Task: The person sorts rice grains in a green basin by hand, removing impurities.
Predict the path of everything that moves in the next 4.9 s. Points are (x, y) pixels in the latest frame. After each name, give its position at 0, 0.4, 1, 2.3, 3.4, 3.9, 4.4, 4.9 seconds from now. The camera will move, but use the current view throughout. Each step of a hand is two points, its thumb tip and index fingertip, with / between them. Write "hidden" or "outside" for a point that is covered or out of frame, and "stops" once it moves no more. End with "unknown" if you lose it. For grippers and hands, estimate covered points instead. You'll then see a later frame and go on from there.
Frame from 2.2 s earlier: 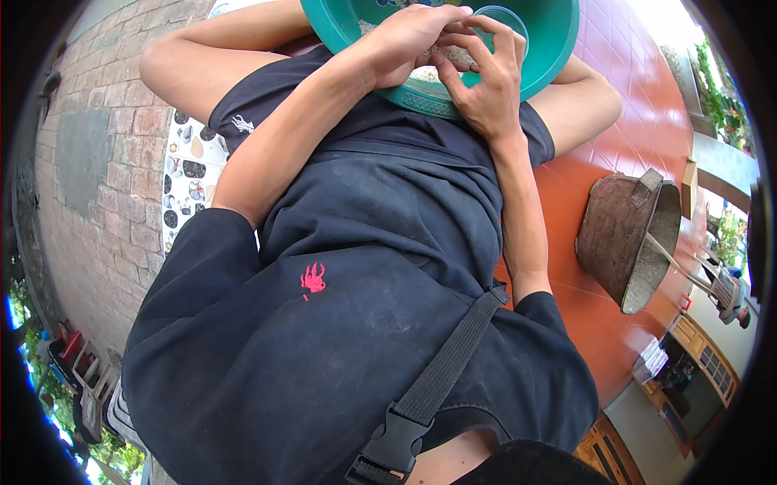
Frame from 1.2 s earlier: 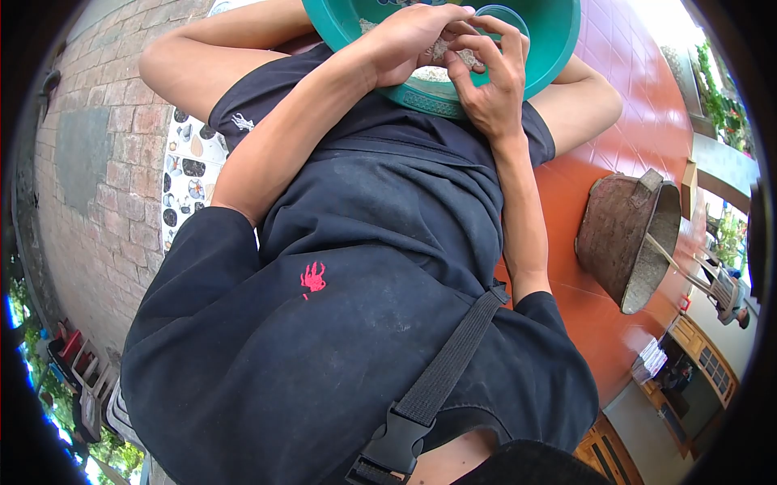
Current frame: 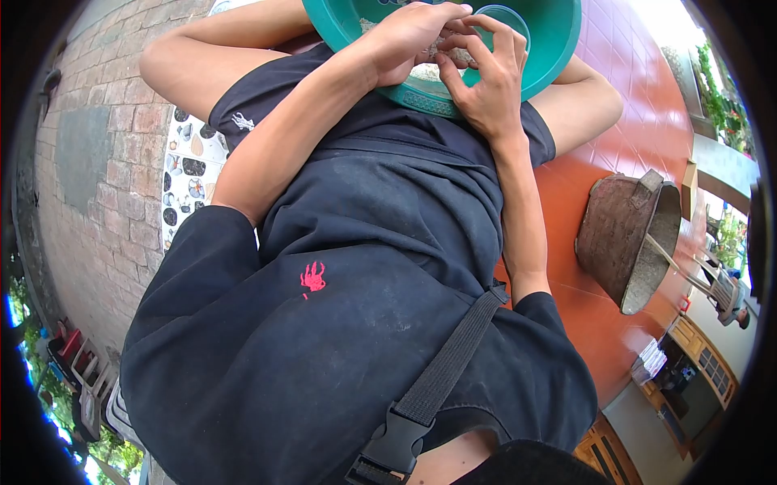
clear plastic cup: (504, 32) (504, 32) (504, 32) (504, 32) (504, 32) (504, 37) (517, 17) (511, 21)
left hand: (459, 9)/(478, 34) (460, 6)/(479, 30) (460, 7)/(476, 32) (453, 3)/(469, 26) (454, 1)/(470, 35) (462, 19)/(442, 25) (459, 52)/(467, 55) (456, 51)/(454, 46)
right hand: (440, 59)/(445, 44) (451, 47)/(454, 41) (442, 57)/(448, 41) (451, 56)/(454, 45) (510, 48)/(533, 33) (464, 39)/(520, 9) (499, 26)/outside (494, 25)/outside

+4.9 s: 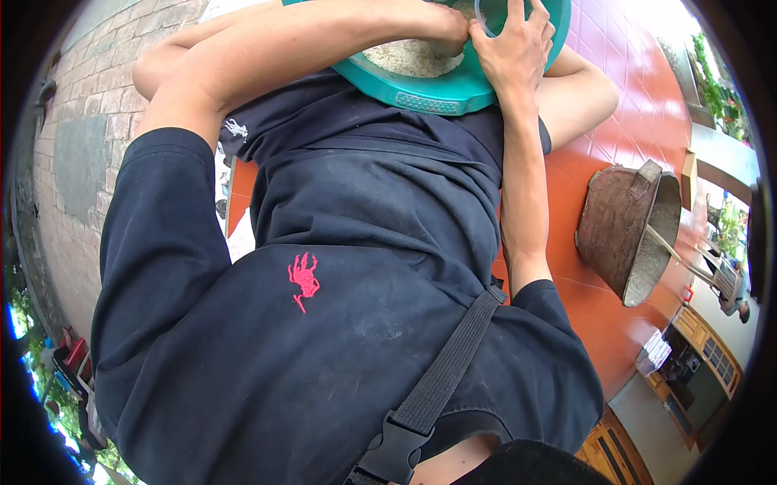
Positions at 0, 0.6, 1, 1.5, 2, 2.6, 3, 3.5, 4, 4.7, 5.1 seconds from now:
handful of rice grains: hidden (425, 51) (412, 36) (391, 14) (404, 22) (413, 25) (413, 21) (411, 21) (407, 21) (413, 22) (414, 22)
left hand: (449, 47)/(446, 42) (463, 68)/(448, 62) outside/(409, 4) outside outside outside/(443, 0) outside/(444, 4) outside/(443, 1) outside outside/(445, 4) outside/(449, 5)
right hand: (484, 20)/outside (481, 21)/outside (471, 22)/outside (443, 25)/outside (418, 41)/(421, 19) (437, 24)/(437, 18) (501, 11)/(508, 9) (496, 9)/(494, 5) (425, 35)/(427, 20) (467, 18)/(469, 15) (496, 14)/(486, 9)

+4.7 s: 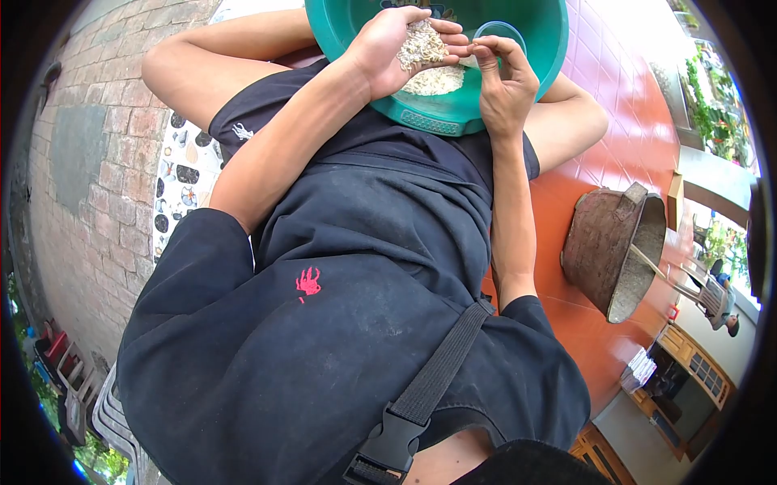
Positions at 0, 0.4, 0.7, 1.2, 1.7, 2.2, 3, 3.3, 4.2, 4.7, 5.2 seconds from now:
right hand: (472, 45)/(474, 42) (500, 43)/(491, 37) (478, 48)/(475, 43) (462, 51)/(465, 47) (499, 42)/(501, 45) (435, 67)/(438, 53) (449, 51)/(450, 42) (470, 45)/(469, 40) (451, 56)/(455, 48) (441, 54)/(445, 42) (452, 51)/(458, 45)

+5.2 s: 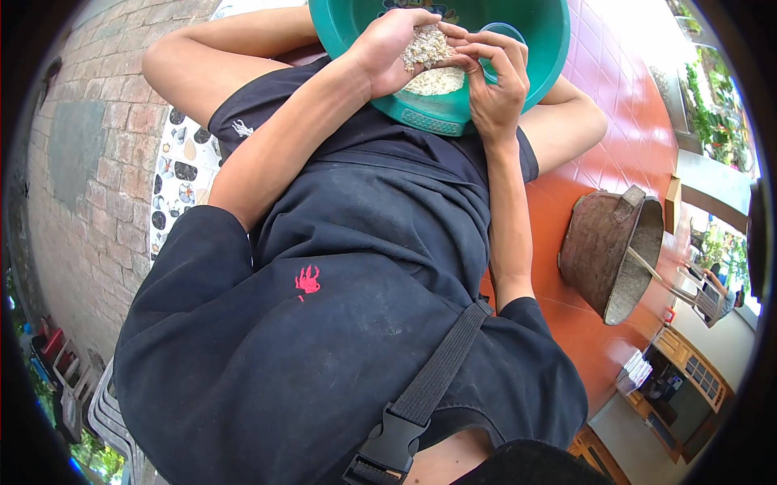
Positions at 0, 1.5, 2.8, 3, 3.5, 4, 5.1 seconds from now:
right hand: (454, 51)/(460, 45) (520, 45)/(517, 34) (448, 53)/(453, 47) (442, 56)/(447, 48) (438, 57)/(444, 49) (458, 56)/(460, 52) (486, 51)/(489, 47)

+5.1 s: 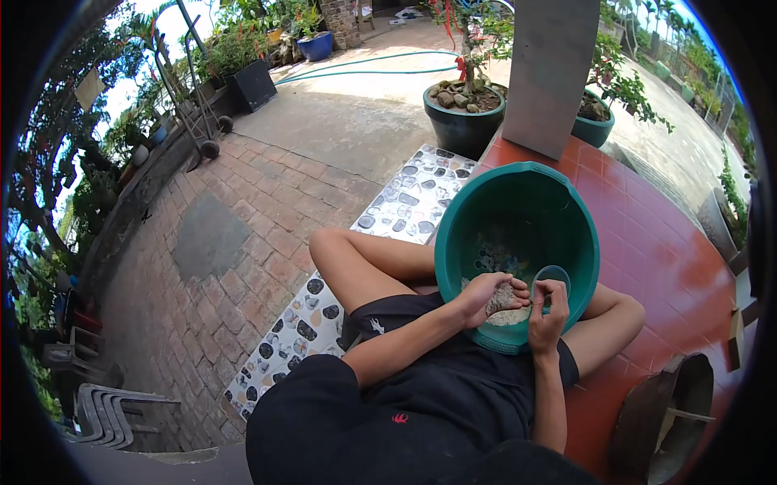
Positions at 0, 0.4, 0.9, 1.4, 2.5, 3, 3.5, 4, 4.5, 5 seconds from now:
right hand: (536, 290)/(537, 287) (503, 306)/(509, 291) (509, 305)/(510, 296) (494, 315)/(499, 294) (510, 300)/(515, 295) (526, 291)/(526, 285) (512, 298)/(514, 286) (507, 299)/(510, 291) (529, 287)/(529, 285) (562, 280)/(561, 274)

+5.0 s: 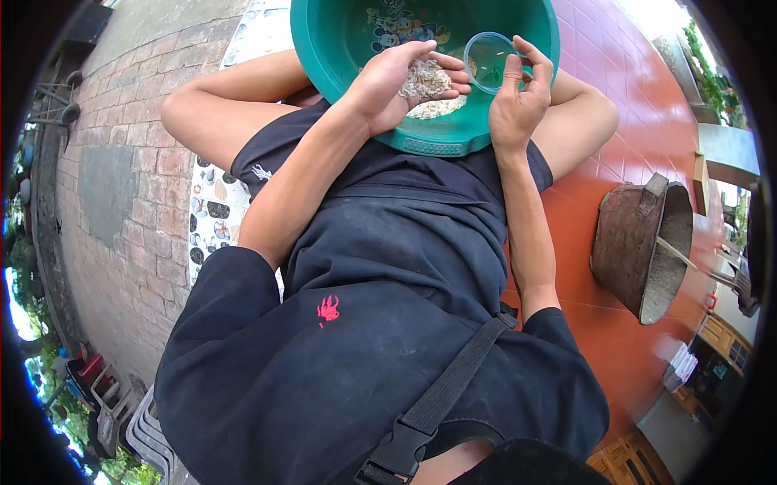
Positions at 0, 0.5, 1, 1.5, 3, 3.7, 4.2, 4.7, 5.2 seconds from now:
handful of rice grains: (425, 80) (417, 74) (415, 75) (419, 75) (422, 75) (413, 68) (416, 70) (417, 77) (423, 75)
left hand: (426, 40)/(458, 64) (414, 34)/(449, 52) (409, 32)/(443, 47) (415, 34)/(451, 51) (417, 34)/(453, 58) (405, 34)/(443, 42) (400, 32)/(442, 46) (421, 41)/(442, 49) (423, 41)/(454, 57)
right hand: (513, 51)/(510, 44) (438, 76)/(442, 65) (426, 82)/(425, 67) (445, 73)/(448, 66) (516, 51)/(509, 50) (429, 84)/(434, 73) (436, 79)/(437, 71) (432, 80)/(434, 70) (496, 54)/(498, 50)

